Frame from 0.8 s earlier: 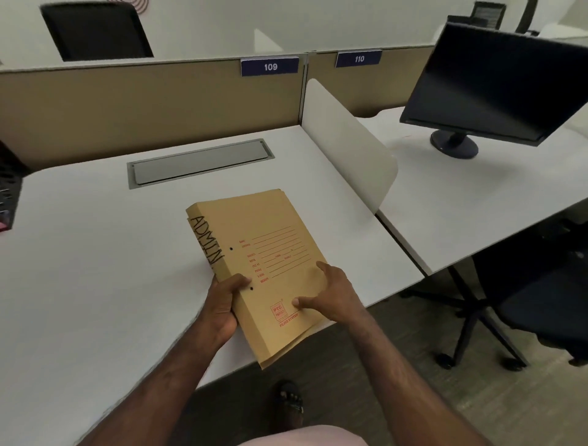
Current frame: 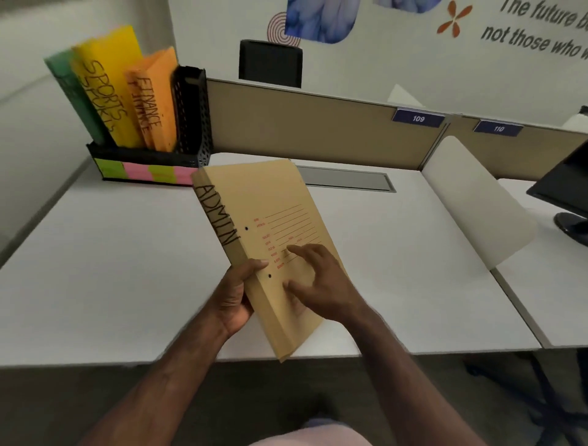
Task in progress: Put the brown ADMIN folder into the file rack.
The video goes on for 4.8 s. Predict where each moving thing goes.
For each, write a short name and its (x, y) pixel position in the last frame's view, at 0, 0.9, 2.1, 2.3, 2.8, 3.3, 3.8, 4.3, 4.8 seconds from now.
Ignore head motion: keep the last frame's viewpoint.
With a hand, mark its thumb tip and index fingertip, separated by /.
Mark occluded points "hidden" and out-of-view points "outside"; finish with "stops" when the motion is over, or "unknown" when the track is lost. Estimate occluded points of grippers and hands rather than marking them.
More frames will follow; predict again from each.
brown ADMIN folders: (268, 248) (190, 159) (155, 46) (166, 49) (183, 65) (184, 65) (192, 67) (187, 78) (176, 95)
left hand: (267, 267)/(266, 243) (195, 171)/(192, 158) (152, 66)/(159, 54) (162, 76)/(162, 52) (174, 109)/(170, 79) (175, 106)/(169, 74) (179, 107)/(174, 75) (178, 118)/(172, 91) (178, 138)/(163, 108)
right hand: (278, 279)/(287, 246) (195, 203)/(203, 165) (161, 97)/(170, 69) (166, 97)/(174, 68) (174, 113)/(185, 82) (175, 109)/(188, 75) (182, 118)/(191, 84) (177, 124)/(191, 90) (175, 136)/(191, 101)

